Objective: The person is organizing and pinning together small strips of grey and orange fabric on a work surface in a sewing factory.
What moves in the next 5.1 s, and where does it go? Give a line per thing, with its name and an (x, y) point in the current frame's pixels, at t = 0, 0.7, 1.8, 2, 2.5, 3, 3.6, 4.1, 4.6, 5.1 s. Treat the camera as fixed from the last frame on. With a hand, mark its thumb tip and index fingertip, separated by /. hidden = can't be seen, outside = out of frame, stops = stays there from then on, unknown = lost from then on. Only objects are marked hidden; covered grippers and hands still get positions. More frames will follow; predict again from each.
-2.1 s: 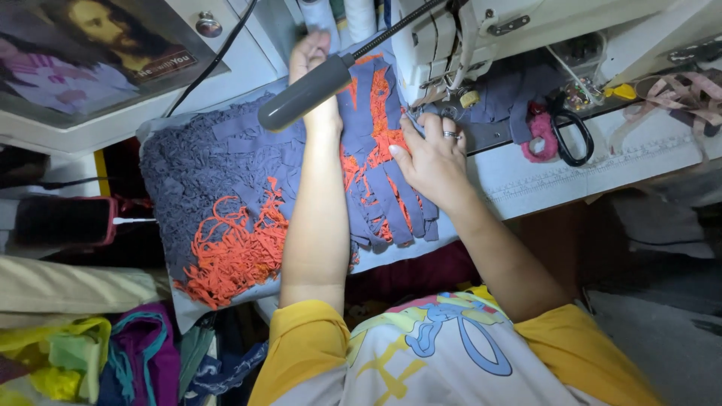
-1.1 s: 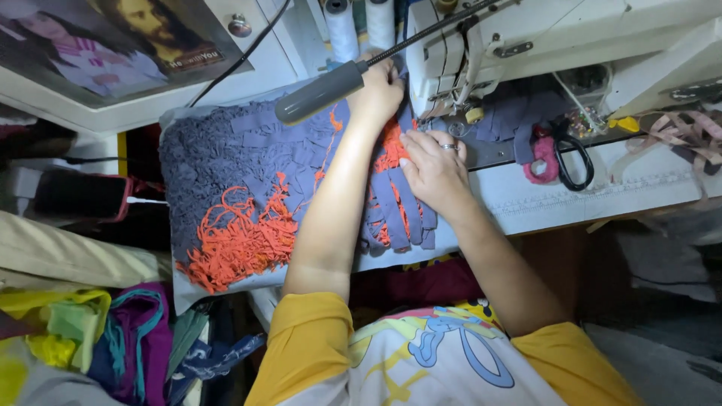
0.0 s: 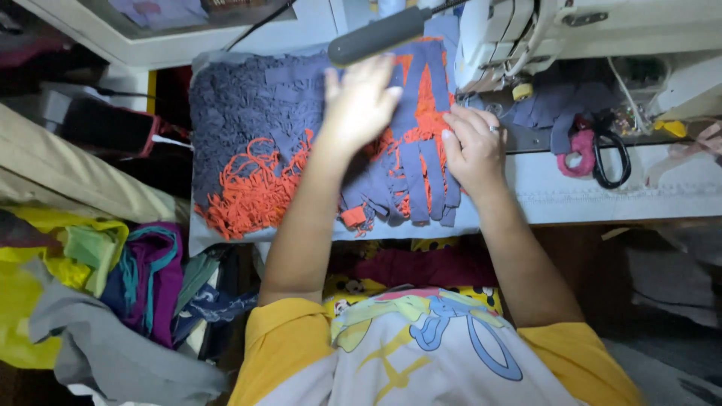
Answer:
orange fabric strip: (354, 217) (354, 217) (354, 217) (354, 217) (354, 217) (354, 217) (353, 212) (351, 208) (334, 202) (331, 201)
left hand: (397, 89)/(393, 56) (350, 163)/(333, 132) (348, 163)/(332, 134) (348, 162)/(331, 133) (350, 162)/(331, 131) (224, 209)/(209, 189) (340, 226)/(327, 202) (355, 226)/(340, 209) (307, 203)/(316, 195) (317, 203)/(312, 203)
right hand: (449, 128)/(444, 117) (423, 97)/(414, 94) (400, 67)/(405, 70) (394, 59)/(402, 62) (368, 89)/(388, 56) (328, 177)/(321, 135) (346, 222)/(347, 211) (351, 212)/(362, 204) (354, 208)/(358, 201) (356, 201)/(349, 202)

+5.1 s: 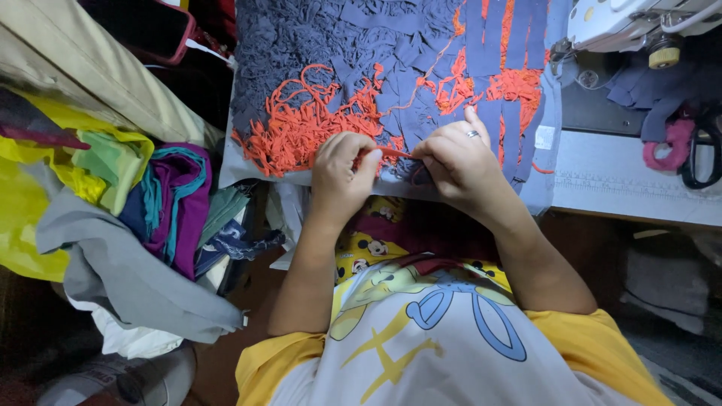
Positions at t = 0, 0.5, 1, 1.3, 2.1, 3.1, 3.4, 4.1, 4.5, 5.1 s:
orange fabric strip: (394, 152) (387, 163) (387, 164) (386, 165) (380, 165) (373, 159) (376, 160) (376, 165) hidden hidden
left hand: (380, 152)/(375, 152) (342, 154)/(361, 158) (360, 155)/(347, 149) (357, 157)/(346, 159) (340, 158)/(328, 142) (345, 153)/(349, 139) (349, 152)/(361, 137) (348, 163)/(353, 149) (248, 158)/(231, 150) (266, 145)/(252, 130)
right hand: (423, 157)/(416, 157) (426, 162)/(423, 175) (417, 173)/(424, 173) (421, 169)/(420, 172) (419, 172)/(422, 171) (386, 172)/(388, 170) (388, 181)/(390, 173) (379, 168)/(378, 129) (337, 165)/(331, 115) (292, 169)/(275, 97)

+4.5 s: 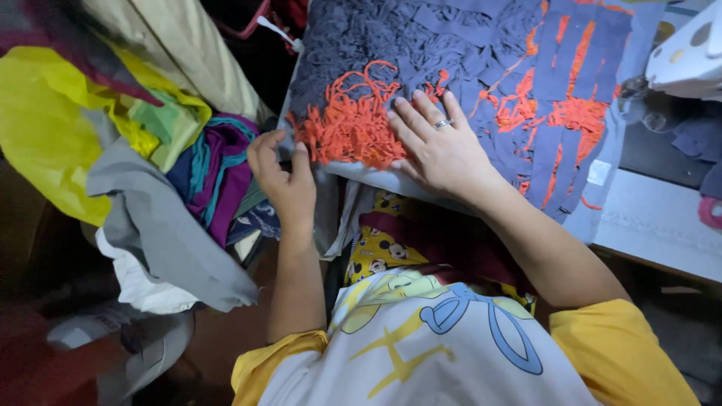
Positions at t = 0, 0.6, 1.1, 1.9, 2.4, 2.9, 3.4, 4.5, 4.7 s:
left hand: (301, 144)/(287, 133) (322, 135)/(310, 117) (272, 146)/(268, 130) (293, 122)/(297, 111) (299, 134)/(306, 118) (289, 121)/(284, 97) (329, 109)/(316, 80) (282, 139)/(268, 123) (263, 141)/(251, 122)
right hand: (386, 165)/(390, 116) (342, 162)/(339, 89) (337, 152)/(329, 100) (326, 143)/(322, 95) (318, 129)/(321, 94) (316, 146)/(311, 96) (403, 75)/(412, 22) (512, 144)/(534, 105) (512, 144)/(533, 105)

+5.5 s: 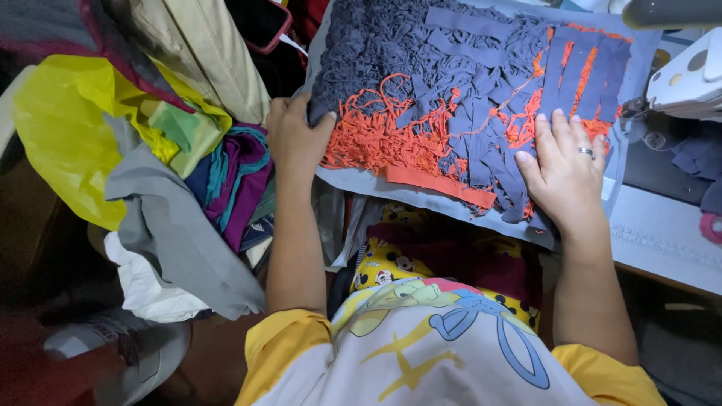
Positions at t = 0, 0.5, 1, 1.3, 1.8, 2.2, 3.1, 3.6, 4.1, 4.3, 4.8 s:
orange fabric strip: (440, 186) (440, 186) (440, 186) (440, 186) (440, 186) (440, 186) (440, 189) (446, 186) (445, 181) (443, 179) (476, 184)
left hand: (328, 114)/(308, 93) (310, 116)/(309, 99) (374, 127)/(353, 86) (373, 119)/(359, 82) (378, 93)/(386, 101) (384, 130)/(388, 114) (397, 183)/(388, 165) (395, 175)/(383, 172) (391, 173)/(380, 155) (394, 174)/(384, 154) (404, 171)/(389, 147)
right hand: (520, 152)/(539, 118) (519, 153)/(539, 118) (520, 154)/(541, 120) (521, 155)/(541, 120) (522, 157)/(542, 121) (521, 157)/(542, 121) (485, 209)/(496, 195) (484, 200)/(498, 197) (483, 199)/(499, 191) (472, 209)/(472, 190) (461, 214)/(461, 191)

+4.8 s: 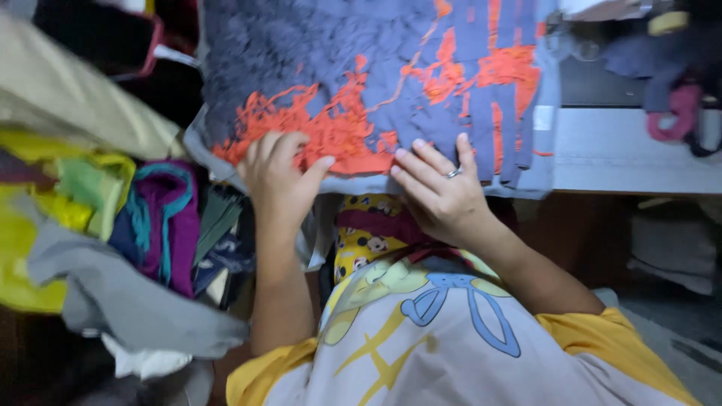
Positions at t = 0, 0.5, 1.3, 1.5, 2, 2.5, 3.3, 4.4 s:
grey fabric strip: hidden hidden (716, 69) (704, 86) (372, 155) (345, 154) (319, 149) (319, 134)
left hand: (332, 162)/(306, 143) (314, 159)/(301, 146) (376, 170)/(378, 167) (366, 170)/(370, 162) (347, 160)/(363, 127) (335, 152)/(328, 123) (278, 139)/(282, 134) (263, 120)/(249, 113)
right hand: (400, 192)/(391, 170) (637, 106)/(649, 96) outside (721, 117)/outside (398, 160)/(396, 149) (396, 159)/(395, 165) (361, 173)/(381, 158) (381, 141)/(384, 136)

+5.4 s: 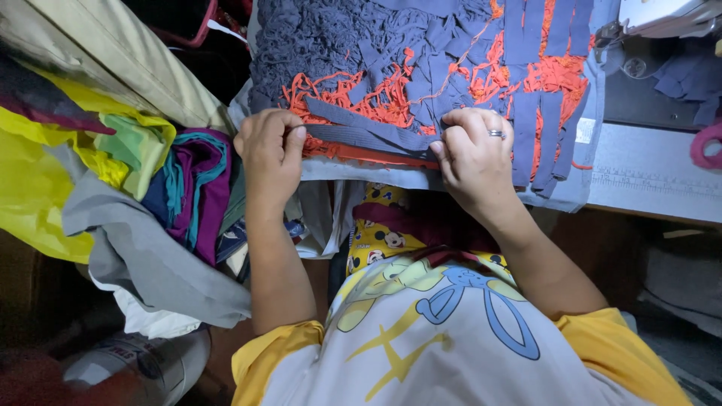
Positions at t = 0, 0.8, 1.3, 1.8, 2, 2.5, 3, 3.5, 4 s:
left hand: (302, 129)/(302, 130) (311, 107)/(303, 93) (299, 114)/(290, 119) (358, 142)/(355, 130) (345, 141)/(351, 128) (332, 129)/(331, 108) (300, 133)/(293, 116) (245, 162)/(238, 153) (329, 128)/(324, 116)
right hand: (435, 139)/(448, 143) (426, 138)/(443, 145) (427, 134)/(446, 143) (415, 149)/(413, 151) (424, 142)/(418, 139) (407, 152)/(402, 131) (431, 154)/(431, 139) (428, 145)/(426, 146) (439, 157)/(440, 144)

